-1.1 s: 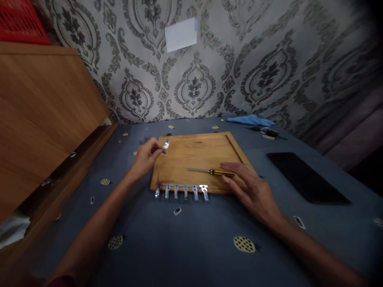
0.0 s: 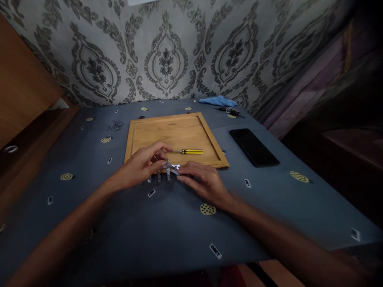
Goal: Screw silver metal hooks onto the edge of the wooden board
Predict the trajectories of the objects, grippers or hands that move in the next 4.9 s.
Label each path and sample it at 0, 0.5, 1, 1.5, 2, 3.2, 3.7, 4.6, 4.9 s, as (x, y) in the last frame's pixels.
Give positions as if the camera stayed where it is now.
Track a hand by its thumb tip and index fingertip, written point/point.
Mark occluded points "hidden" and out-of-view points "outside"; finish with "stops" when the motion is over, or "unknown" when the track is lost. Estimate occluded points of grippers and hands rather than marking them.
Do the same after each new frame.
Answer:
silver metal hook: (171, 168) (173, 157) (176, 158) (179, 158) (178, 156) (186, 169) stops
left hand: (166, 161)/(172, 154) (180, 173)/(174, 147) (178, 172)/(178, 148) (179, 171)/(180, 150) (177, 166)/(177, 141) (186, 176)/(190, 156) stops
right hand: (178, 178)/(174, 176) (182, 171)/(179, 171) (181, 174)/(177, 173) (183, 174)/(179, 173) (194, 164)/(186, 159) (197, 162)/(186, 155) (195, 163)/(185, 158) stops

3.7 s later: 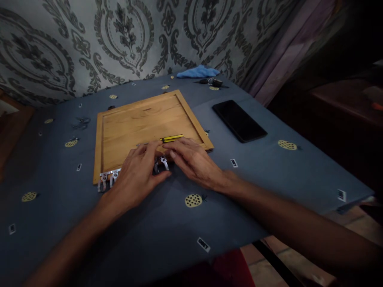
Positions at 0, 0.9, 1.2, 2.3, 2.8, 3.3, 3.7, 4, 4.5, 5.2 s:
left hand: (166, 170)/(164, 145) (166, 172)/(164, 147) (166, 172)/(164, 146) (166, 171)/(164, 146) (166, 172)/(163, 146) (165, 171)/(163, 149) (166, 171)/(164, 149) (166, 171)/(163, 149) (166, 171)/(162, 152) (166, 172)/(162, 149)
right hand: (171, 154)/(159, 149) (170, 154)/(159, 150) (169, 154)/(160, 150) (171, 158)/(167, 157) (171, 159)/(168, 159) (170, 158)/(162, 157) (172, 162)/(164, 162) (173, 162)/(163, 164) (170, 164)/(165, 166) (171, 165)/(162, 167)

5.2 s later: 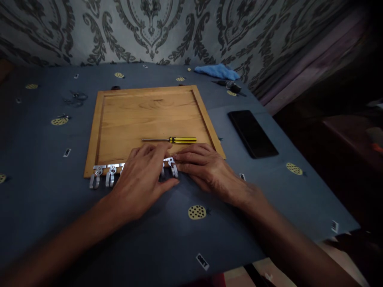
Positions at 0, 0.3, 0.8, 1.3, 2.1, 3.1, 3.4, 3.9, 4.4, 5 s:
small screw: hidden hidden hidden hidden hidden hidden hidden hidden (70, 113) (161, 111)
left hand: (171, 176)/(173, 150) (173, 175)/(175, 149) (173, 175)/(174, 150) (172, 175)/(174, 151) (171, 174)/(173, 154) (177, 176)/(170, 149) (177, 176)/(171, 151) (178, 176)/(179, 140) unknown
right hand: (180, 170)/(169, 170) (179, 170)/(170, 169) (185, 164)/(175, 164) (191, 158)/(182, 160) (189, 159)/(180, 161) (154, 138)/(141, 131) (87, 132)/(82, 136) (58, 126)/(62, 116) (55, 112)/(64, 106) (150, 105)/(173, 106)

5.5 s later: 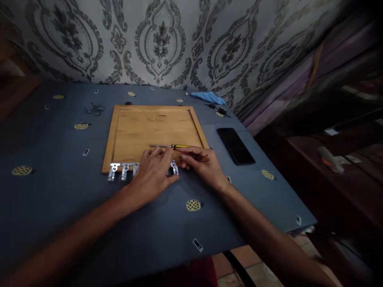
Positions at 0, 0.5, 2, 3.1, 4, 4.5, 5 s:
small screw: (180, 154) (175, 161) hidden hidden hidden hidden hidden
right hand: (178, 156)/(176, 152) (173, 159)/(175, 161) (175, 162)/(170, 147) (177, 162)/(170, 141) (182, 161)/(175, 152) (178, 168)/(171, 167) (176, 165)/(173, 165)

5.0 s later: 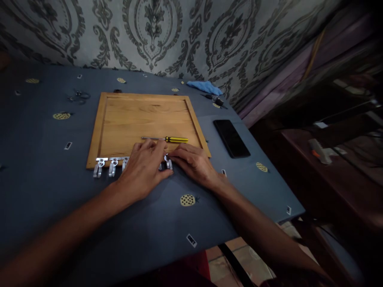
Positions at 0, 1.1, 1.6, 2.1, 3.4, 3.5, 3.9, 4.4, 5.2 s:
right hand: (170, 158)/(166, 159) (168, 154)/(166, 156) (167, 155)/(165, 157) (172, 154)/(167, 153) (168, 159)/(167, 159) (169, 160)/(166, 159) (168, 158)/(168, 160) (167, 153)/(167, 157) (165, 151)/(167, 156)

